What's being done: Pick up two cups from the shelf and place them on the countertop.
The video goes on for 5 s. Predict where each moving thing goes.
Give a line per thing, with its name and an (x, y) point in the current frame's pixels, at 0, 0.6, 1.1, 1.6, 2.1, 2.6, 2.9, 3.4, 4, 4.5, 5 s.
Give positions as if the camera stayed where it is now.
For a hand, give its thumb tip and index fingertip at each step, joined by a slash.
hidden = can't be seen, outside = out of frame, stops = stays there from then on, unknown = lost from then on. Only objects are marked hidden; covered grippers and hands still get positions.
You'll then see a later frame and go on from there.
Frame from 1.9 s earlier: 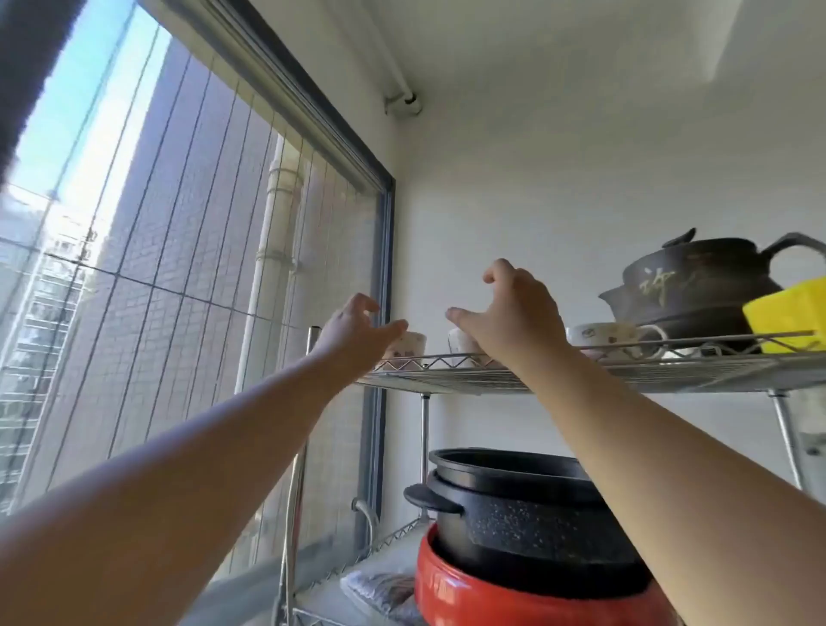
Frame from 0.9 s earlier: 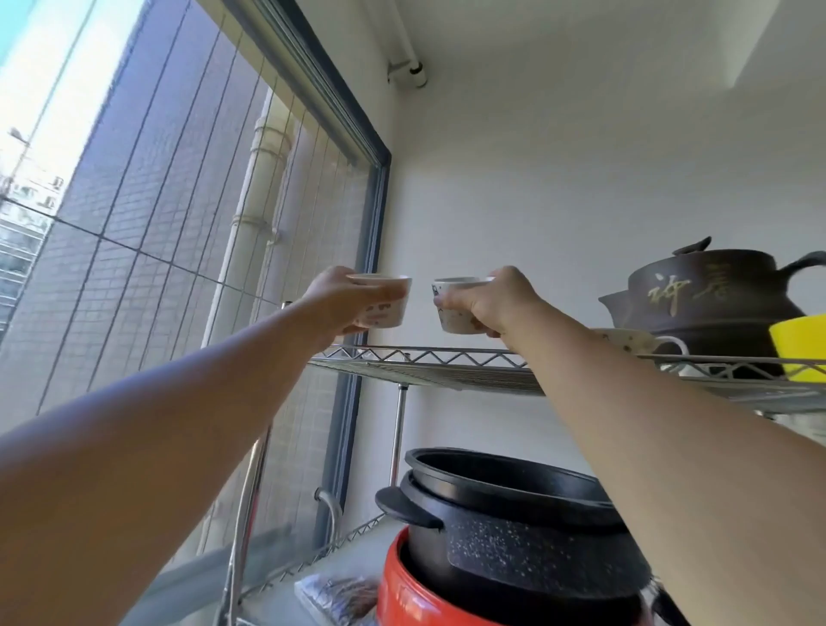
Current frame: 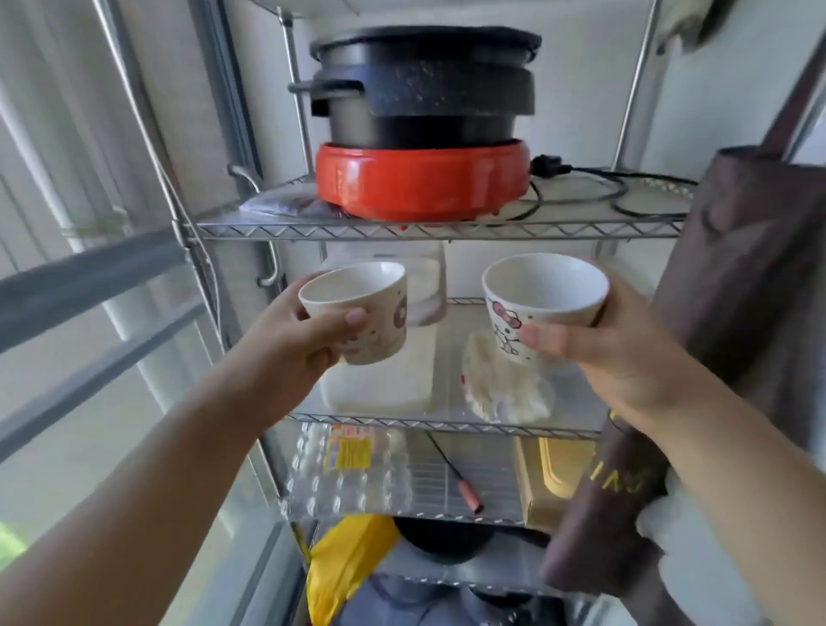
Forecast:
small white patterned cup: (359, 310) outside outside outside hidden hidden hidden hidden hidden hidden hidden
white Hello Kitty cup: (543, 305) outside hidden hidden hidden hidden hidden hidden hidden hidden hidden
left hand: (368, 315)/(376, 279) outside/(786, 600) outside outside unknown
right hand: (523, 344)/(521, 277) outside unknown

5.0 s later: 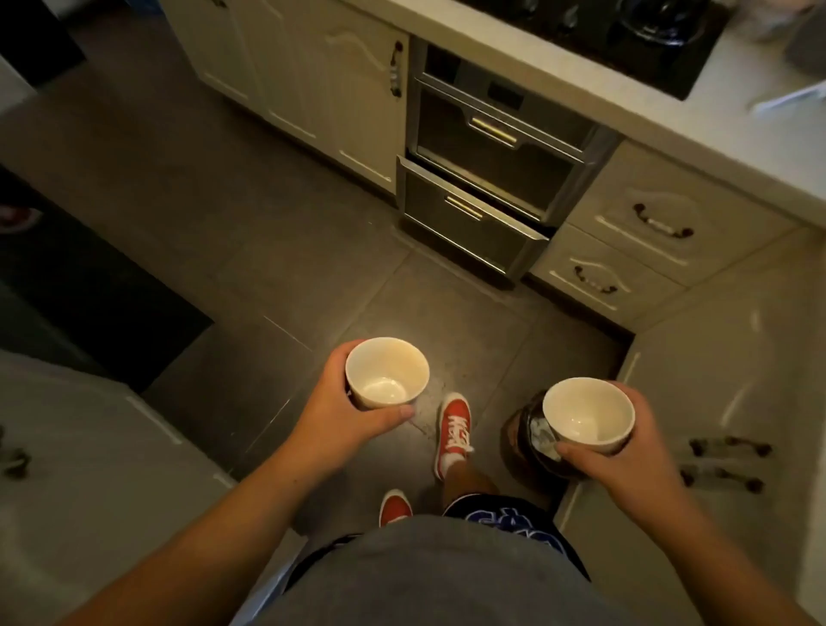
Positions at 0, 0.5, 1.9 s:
small white patterned cup: (386, 374) (323, 198) outside
white Hello Kitty cup: (589, 416) (471, 196) outside
left hand: (409, 414)/(375, 346) (354, 216)/(306, 184) outside
right hand: (554, 453)/(594, 384) (461, 237)/(470, 170) outside

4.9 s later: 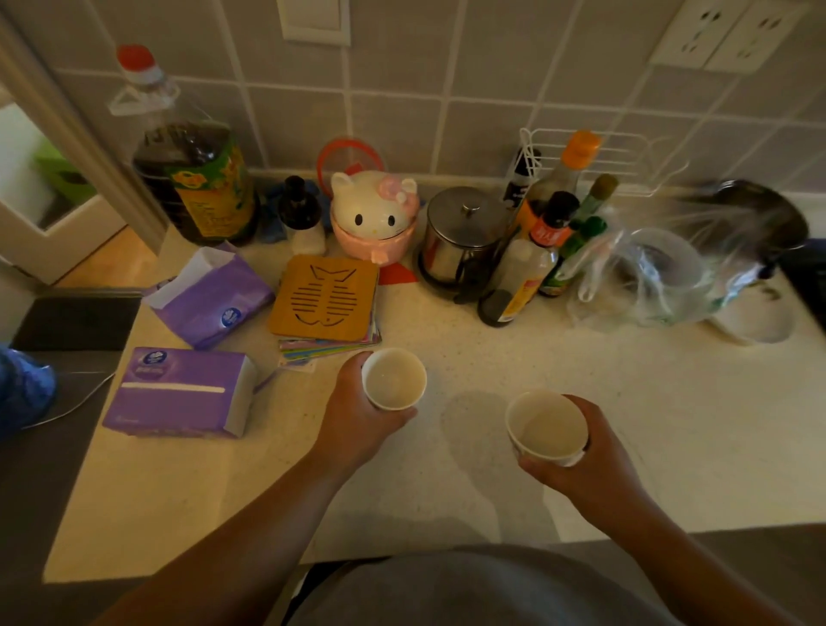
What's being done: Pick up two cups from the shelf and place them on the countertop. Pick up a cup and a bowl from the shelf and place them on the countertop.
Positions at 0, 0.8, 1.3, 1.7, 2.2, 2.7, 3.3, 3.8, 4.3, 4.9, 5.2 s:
white Hello Kitty cup: (546, 427) (491, 396) (475, 374) (478, 374) (482, 376) (482, 376) (482, 376) hidden hidden hidden hidden
left hand: (419, 411)/(378, 353) (379, 452)/(333, 396) (379, 451)/(332, 399) (380, 452)/(332, 400) (368, 467)/(343, 421) outside/(496, 624) outside outside outside outside outside
right hand: (516, 465)/(551, 398) (470, 431)/(499, 368) (458, 408)/(486, 346) (459, 408)/(488, 346) (469, 431)/(518, 373) outside outside outside outside outside outside

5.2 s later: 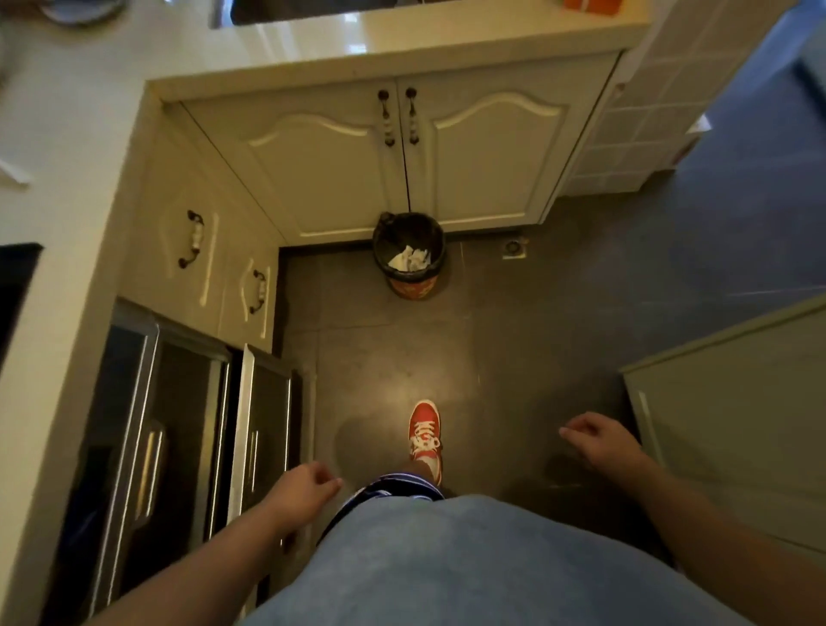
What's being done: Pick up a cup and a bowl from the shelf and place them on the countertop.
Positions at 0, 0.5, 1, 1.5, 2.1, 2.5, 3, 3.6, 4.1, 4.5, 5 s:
left hand: (340, 483)/(336, 485) (474, 282)/(470, 288) (561, 206)/(553, 209) (595, 133)/(584, 138) (825, 84)/(822, 83) (825, 51)/(814, 57) outside outside outside outside outside
right hand: (560, 434)/(566, 438) (644, 402)/(647, 409) (709, 285)/(708, 292) (766, 178)/(768, 182) outside outside outside outside outside outside outside

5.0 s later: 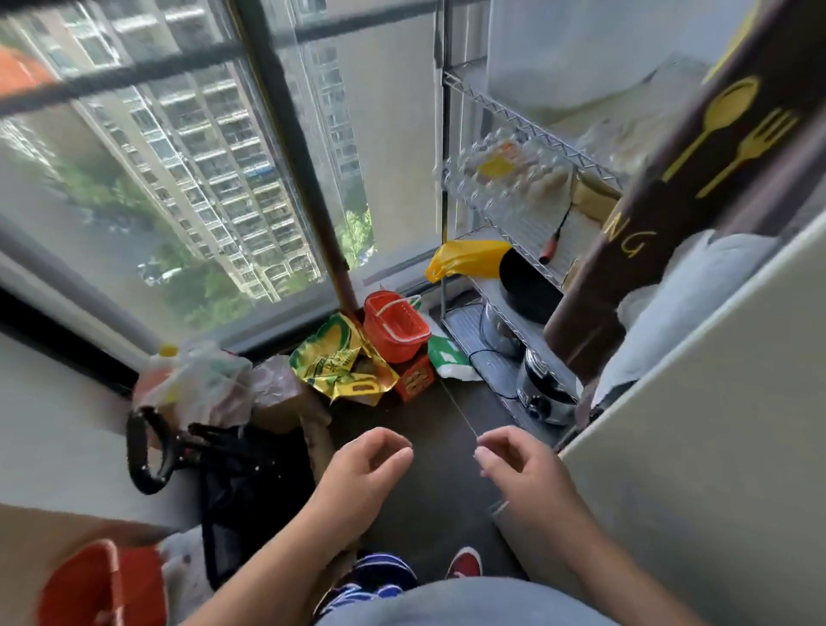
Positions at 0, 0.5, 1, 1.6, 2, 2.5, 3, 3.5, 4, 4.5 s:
left hand: (410, 454)/(413, 454) (464, 163)/(464, 167) outside unknown
right hand: (476, 456)/(475, 447) (466, 207)/(473, 199) outside unknown

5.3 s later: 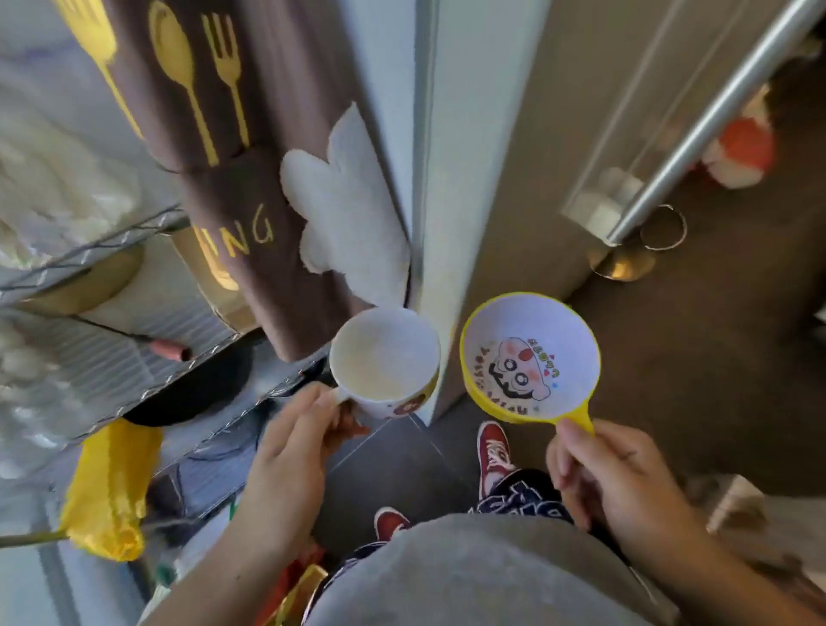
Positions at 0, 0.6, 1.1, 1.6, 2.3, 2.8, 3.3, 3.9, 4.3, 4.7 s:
white mug with round brown emblem: (386, 361) (641, 360) (766, 296) (814, 246) outside outside outside outside outside outside
yellow cartoon bowl with handle: (530, 359) (823, 430) outside outside outside outside outside outside outside outside
left hand: (337, 400)/(353, 402) (650, 338)/(672, 364) outside/(801, 287) outside outside outside outside outside outside outside
right hand: (560, 432)/(561, 479) outside outside outside outside outside outside outside outside outside

